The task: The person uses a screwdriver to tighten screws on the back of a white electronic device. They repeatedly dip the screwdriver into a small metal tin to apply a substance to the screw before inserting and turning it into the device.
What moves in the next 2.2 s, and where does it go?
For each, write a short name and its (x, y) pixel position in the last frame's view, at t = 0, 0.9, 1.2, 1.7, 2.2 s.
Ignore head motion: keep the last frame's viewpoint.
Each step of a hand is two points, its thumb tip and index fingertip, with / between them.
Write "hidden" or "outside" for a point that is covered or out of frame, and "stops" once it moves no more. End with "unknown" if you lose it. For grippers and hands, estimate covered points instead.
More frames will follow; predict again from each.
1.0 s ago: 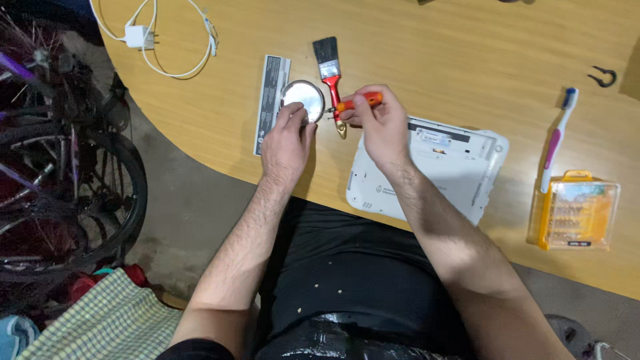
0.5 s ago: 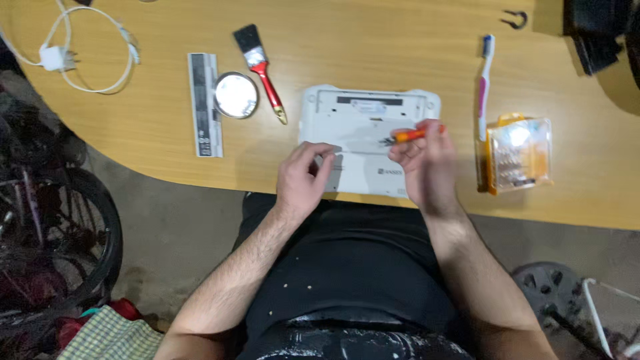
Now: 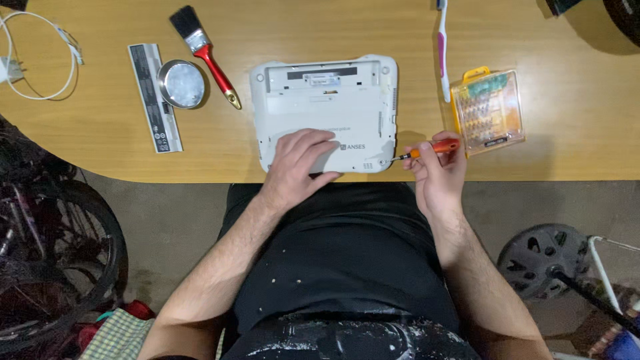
orange-handled screwdriver: (426, 150) (417, 141) (416, 133) (415, 131) (403, 140)
left hand: (340, 174)/(335, 144) (295, 176)/(252, 134) (289, 174)/(255, 134) (269, 167)/(258, 135) (269, 165)/(254, 146)
right hand: (422, 143)/(438, 137) (415, 131)/(426, 132) (417, 121)/(426, 124) (419, 119)/(426, 122) (406, 131)/(415, 124)

